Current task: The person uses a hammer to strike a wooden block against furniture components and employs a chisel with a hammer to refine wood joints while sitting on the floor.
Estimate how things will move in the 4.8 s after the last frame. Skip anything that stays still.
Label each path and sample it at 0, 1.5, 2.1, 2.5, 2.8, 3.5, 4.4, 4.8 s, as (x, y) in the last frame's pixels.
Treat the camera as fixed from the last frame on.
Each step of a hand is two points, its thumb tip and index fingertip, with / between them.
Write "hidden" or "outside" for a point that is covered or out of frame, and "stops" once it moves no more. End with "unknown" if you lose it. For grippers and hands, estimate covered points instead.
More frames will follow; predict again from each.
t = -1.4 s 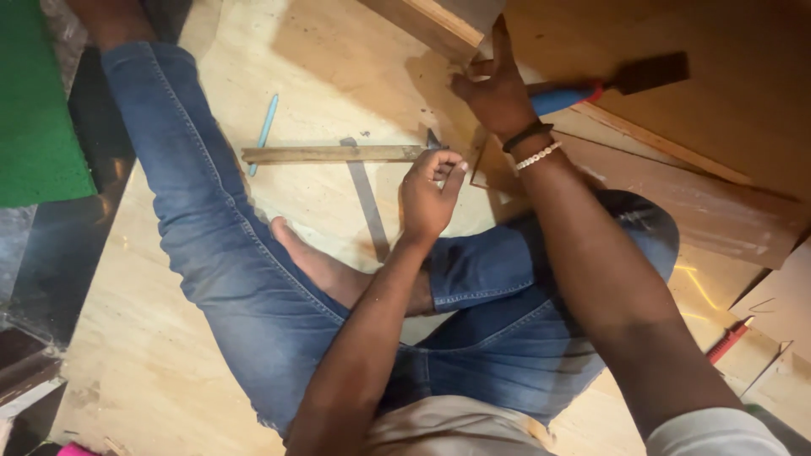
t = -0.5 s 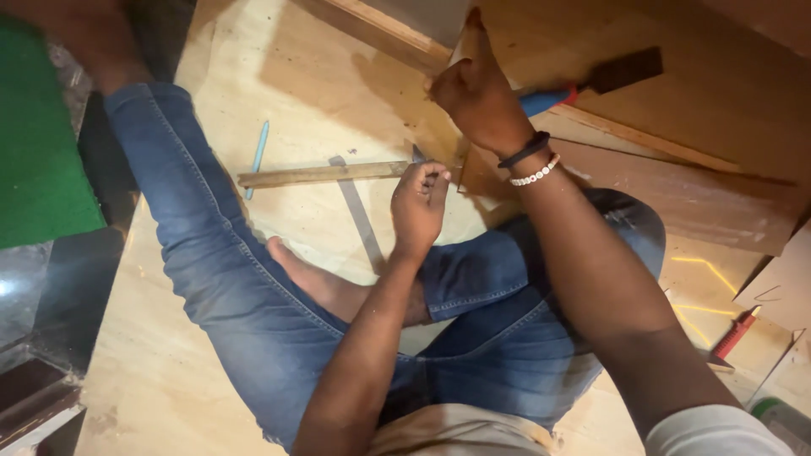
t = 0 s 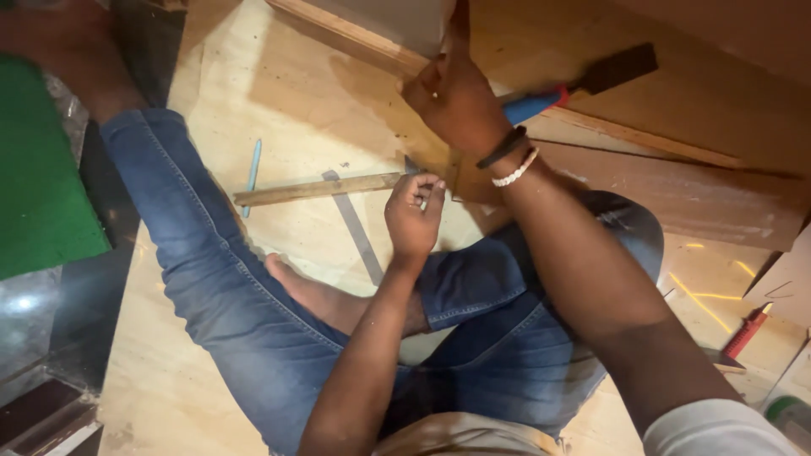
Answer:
wooden-handled hammer: (338, 186) (395, 177) (469, 173) (446, 149) (448, 138) (447, 138) (429, 147) (428, 156)
left hand: (442, 184)/(436, 180) (413, 168)/(417, 165) (488, 170)/(460, 110) (448, 182)/(444, 156) (453, 191)/(453, 186) (450, 197)/(433, 172) (399, 199)/(386, 175) (399, 217)/(385, 191)
right hand: (407, 87)/outside (526, 93)/(540, 100) (468, 99)/(460, 119) (455, 125)/(445, 129) (452, 112)/(444, 112) (453, 116)/(443, 122) (445, 127)/(427, 138) (442, 126)/(432, 135)

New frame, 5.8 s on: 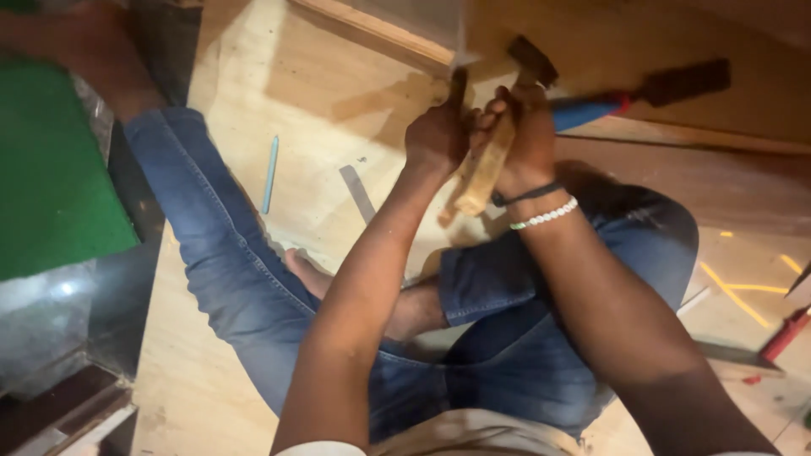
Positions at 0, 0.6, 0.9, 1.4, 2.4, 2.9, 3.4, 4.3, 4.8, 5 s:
wooden-handled hammer: (503, 129) (475, 128) (475, 128) (474, 131) (456, 151) (427, 147) (430, 162) (428, 167) (428, 164) (420, 163)
left hand: (483, 123)/(459, 63) (454, 128)/(452, 75) (443, 125)/(441, 70) (444, 108)/(418, 69) (374, 142)/(374, 137) (384, 143)/(379, 153) stops
right hand: (517, 82)/(508, 96) (480, 90)/(470, 100) (481, 89)/(470, 100) (477, 95)/(467, 101) (453, 116)/(448, 124) (442, 121)/(432, 130) (433, 134)/(420, 147) (432, 138)/(424, 142) (435, 135)/(429, 141) (418, 135)/(415, 145)

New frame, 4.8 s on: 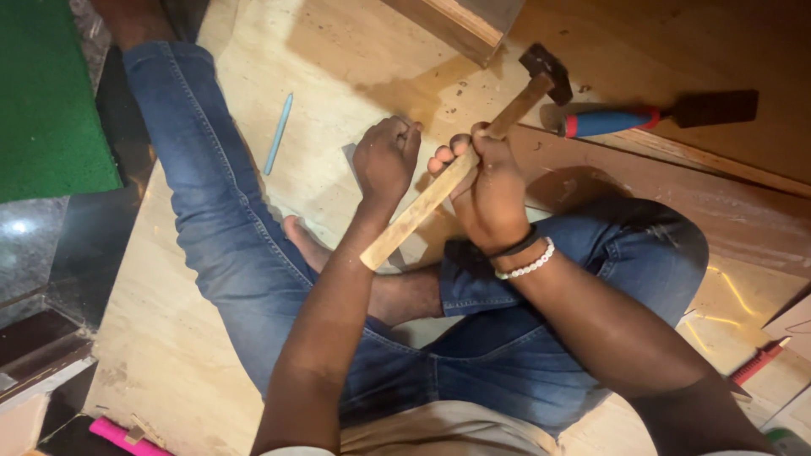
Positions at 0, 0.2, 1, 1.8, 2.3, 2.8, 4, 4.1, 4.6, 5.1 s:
wooden-handled hammer: (466, 160) (460, 157) (484, 135) (494, 121) (496, 117) (532, 100) (475, 207) (483, 221) (483, 279) (472, 305)
left hand: (417, 128)/(408, 139) (416, 126)/(407, 138) (414, 130)/(409, 136) (416, 129)/(405, 145) (421, 126)/(409, 145) (422, 130)/(410, 144) (461, 255)/(462, 241) (464, 259)/(467, 241) (453, 242)/(457, 232) (443, 264)/(447, 242)
right hand: (480, 130)/(471, 135) (463, 128)/(458, 137) (480, 125)/(482, 112) (473, 128)/(479, 110) (485, 116)/(487, 101) (522, 98)/(527, 75) (478, 191)/(470, 189) (478, 208)/(475, 191) (470, 268)/(456, 255) (453, 301)/(438, 289)

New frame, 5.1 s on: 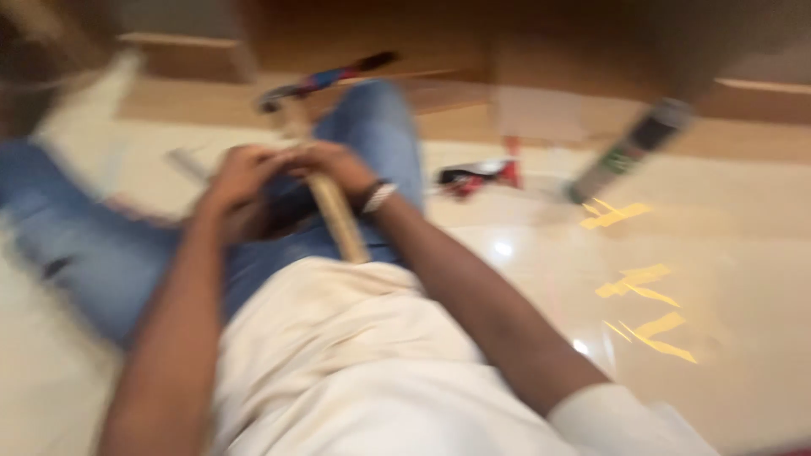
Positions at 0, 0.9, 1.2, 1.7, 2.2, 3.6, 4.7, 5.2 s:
wooden-handled hammer: (314, 171) (309, 174) (312, 168) (328, 201) (260, 178) (247, 177) (268, 186) (270, 184)
left hand: (286, 160)/(288, 161) (284, 151)/(283, 152) (287, 147)/(286, 153) (303, 187)/(305, 184) (245, 139)/(264, 144) (257, 164)/(259, 170) (273, 170)/(274, 176) (274, 168)/(274, 176)
right hand: (300, 172)/(285, 162) (294, 154)/(281, 154) (302, 147)/(290, 150) (319, 183)/(311, 188) (258, 168)/(268, 175) outside (257, 60)/(281, 5) (258, 77)/(262, 65)

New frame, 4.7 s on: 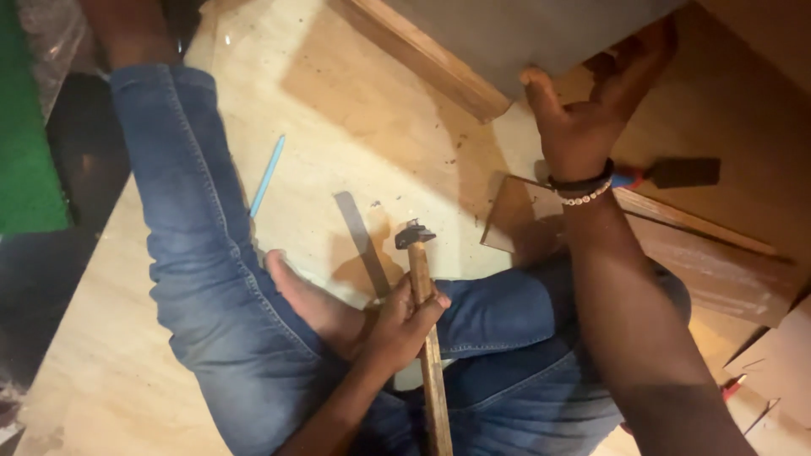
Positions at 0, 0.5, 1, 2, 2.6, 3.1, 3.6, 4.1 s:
wooden-handled hammer: (427, 332) (433, 335) (435, 335) (431, 338) (433, 314) (429, 239) (404, 240) (404, 240)
chisel with blue and red handle: (644, 175) (644, 175) (644, 175) (644, 175) (644, 175) (672, 182) (620, 147) (559, 156)
left hand: (443, 299)/(439, 297) (445, 300)/(440, 299) (447, 299)/(442, 298) (444, 298)/(437, 296) (441, 276)/(425, 263) (448, 224)/(432, 196) (502, 219)/(479, 169) (478, 200)/(484, 180)
right hand: (525, 83)/(653, 33) (507, 97)/(526, 67) (513, 185)/(518, 97) (582, 56)/(646, 27) (643, 148)/(633, 143) (624, 195)/(626, 174) (541, 183)/(567, 156) (596, 174)/(592, 161)

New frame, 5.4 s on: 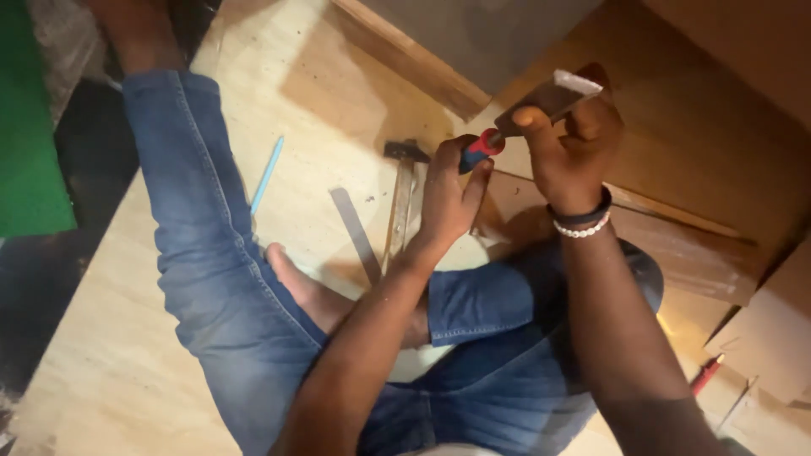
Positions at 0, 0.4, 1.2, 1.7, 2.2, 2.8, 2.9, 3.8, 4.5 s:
chisel with blue and red handle: (502, 130) (506, 104) (545, 117) (551, 116) (551, 117) (548, 118) (550, 116) (550, 123) (562, 110)
left hand: (487, 163)/(476, 143) (500, 149)/(483, 133) (543, 186)/(532, 162) (545, 189)/(537, 165) (560, 188)/(545, 169) (553, 198)/(538, 161) (552, 197)/(538, 163) (551, 193)/(539, 171) (548, 199)/(536, 174)
right hand: (518, 110)/(526, 117) (527, 77)/(532, 83) (542, 76)/(542, 78) (545, 68)/(542, 72) (542, 71)/(542, 74) (539, 65)/(540, 76) (541, 65)/(541, 71) (543, 70)/(545, 77) (554, 66)/(552, 64)

